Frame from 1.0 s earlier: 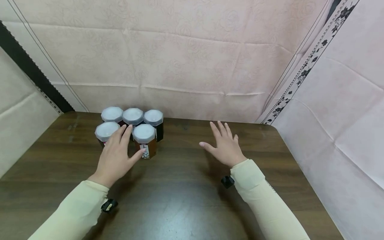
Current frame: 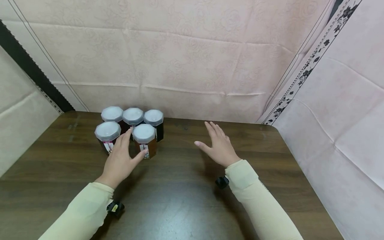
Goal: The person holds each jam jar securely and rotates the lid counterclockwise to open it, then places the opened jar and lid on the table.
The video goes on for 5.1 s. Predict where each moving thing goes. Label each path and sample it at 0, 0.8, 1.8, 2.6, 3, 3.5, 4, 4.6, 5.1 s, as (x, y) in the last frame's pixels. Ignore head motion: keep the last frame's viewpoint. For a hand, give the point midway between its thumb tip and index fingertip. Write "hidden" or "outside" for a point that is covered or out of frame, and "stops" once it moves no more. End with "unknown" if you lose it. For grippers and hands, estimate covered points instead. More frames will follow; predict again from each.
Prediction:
amber jam jar: (146, 144) (146, 144) (146, 144) (145, 143) (145, 143) (146, 143) (146, 144) (152, 144) (157, 145)
translucent plastic jar lid: (144, 133) (144, 133) (144, 133) (144, 132) (144, 132) (144, 132) (145, 133) (154, 135) (161, 137)
left hand: (137, 140) (138, 140) (142, 142) (143, 142) (142, 142) (142, 142) (144, 142) (149, 143) (155, 145)

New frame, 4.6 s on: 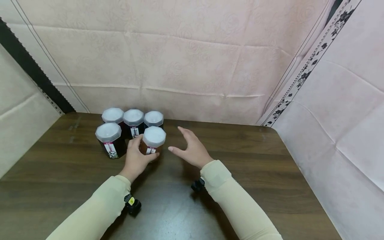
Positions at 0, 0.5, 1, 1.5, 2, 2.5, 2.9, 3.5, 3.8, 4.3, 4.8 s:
amber jam jar: (152, 145) (157, 146) (161, 147) (164, 147) (166, 147) (168, 149) (169, 150) (169, 150) stops
translucent plastic jar lid: (154, 136) (161, 138) (166, 140) (171, 142) (174, 143) (177, 143) (177, 144) (178, 145) stops
left hand: (150, 144) (155, 146) (159, 147) (163, 149) (165, 149) (168, 150) (168, 151) (168, 152) (169, 152) stops
right hand: (172, 137) (171, 140) (171, 140) (169, 140) (169, 139) (170, 140) (171, 142) (170, 144) (171, 144) stops

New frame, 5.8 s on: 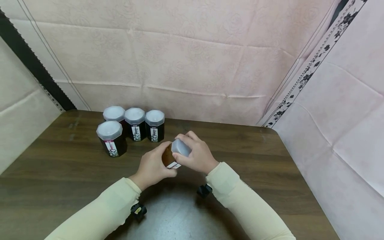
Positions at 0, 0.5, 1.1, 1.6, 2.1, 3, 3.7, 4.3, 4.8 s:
translucent plastic jar lid: (181, 149) (181, 150) (183, 151) (183, 152) (183, 153) (184, 159) (184, 156) (185, 151) (187, 152)
right hand: (173, 147) (172, 150) (173, 151) (174, 152) (175, 156) (178, 163) (175, 157) (179, 146) (179, 149)

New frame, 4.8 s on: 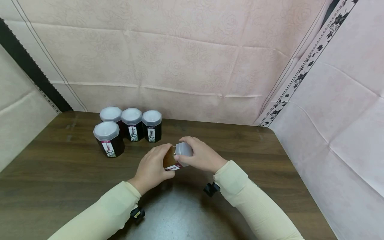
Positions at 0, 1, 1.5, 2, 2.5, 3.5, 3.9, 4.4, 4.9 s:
translucent plastic jar lid: (184, 151) (184, 152) (183, 154) (183, 156) (183, 158) (183, 160) (183, 161) (187, 158) (191, 155)
left hand: (173, 159) (172, 160) (172, 162) (171, 164) (171, 164) (171, 166) (171, 166) (168, 166) (167, 163)
right hand: (176, 148) (175, 152) (175, 155) (174, 158) (175, 159) (176, 162) (176, 163) (179, 160) (184, 156)

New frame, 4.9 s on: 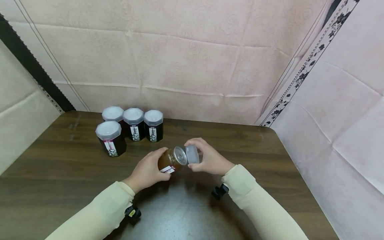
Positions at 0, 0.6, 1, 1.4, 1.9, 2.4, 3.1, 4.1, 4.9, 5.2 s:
amber jam jar: (171, 160) (170, 154) (172, 152) (173, 150) (175, 145) (176, 140) (178, 136) (181, 132) (180, 128) (180, 127)
translucent plastic jar lid: (192, 155) (196, 151) (199, 148) (201, 147) (202, 146) (206, 143) (208, 141) (210, 136) (210, 132) (210, 131)
left hand: (168, 162) (167, 156) (169, 154) (170, 153) (172, 149) (174, 142) (176, 138) (179, 132) (179, 127) (179, 126)
right hand: (185, 156) (190, 152) (194, 149) (195, 147) (199, 144) (204, 141) (206, 138) (210, 132) (211, 128) (211, 128)

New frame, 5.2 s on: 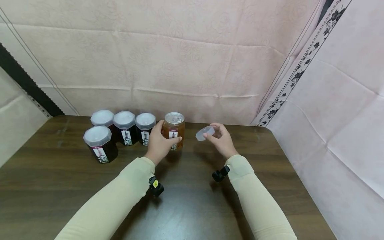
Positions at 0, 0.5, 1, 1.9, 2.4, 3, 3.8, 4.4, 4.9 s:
amber jam jar: (173, 130) (174, 128) (175, 124) (176, 118) (175, 117) (175, 117) (174, 119) stops
translucent plastic jar lid: (205, 133) (204, 132) (203, 131) (203, 126) (202, 125) (201, 126) (200, 127) (198, 128) (196, 128)
left hand: (172, 128) (173, 126) (175, 123) (175, 116) (173, 115) (174, 116) stops
right hand: (206, 130) (206, 131) (205, 130) (205, 125) (204, 124) (203, 125) (202, 127) (200, 127) (197, 128)

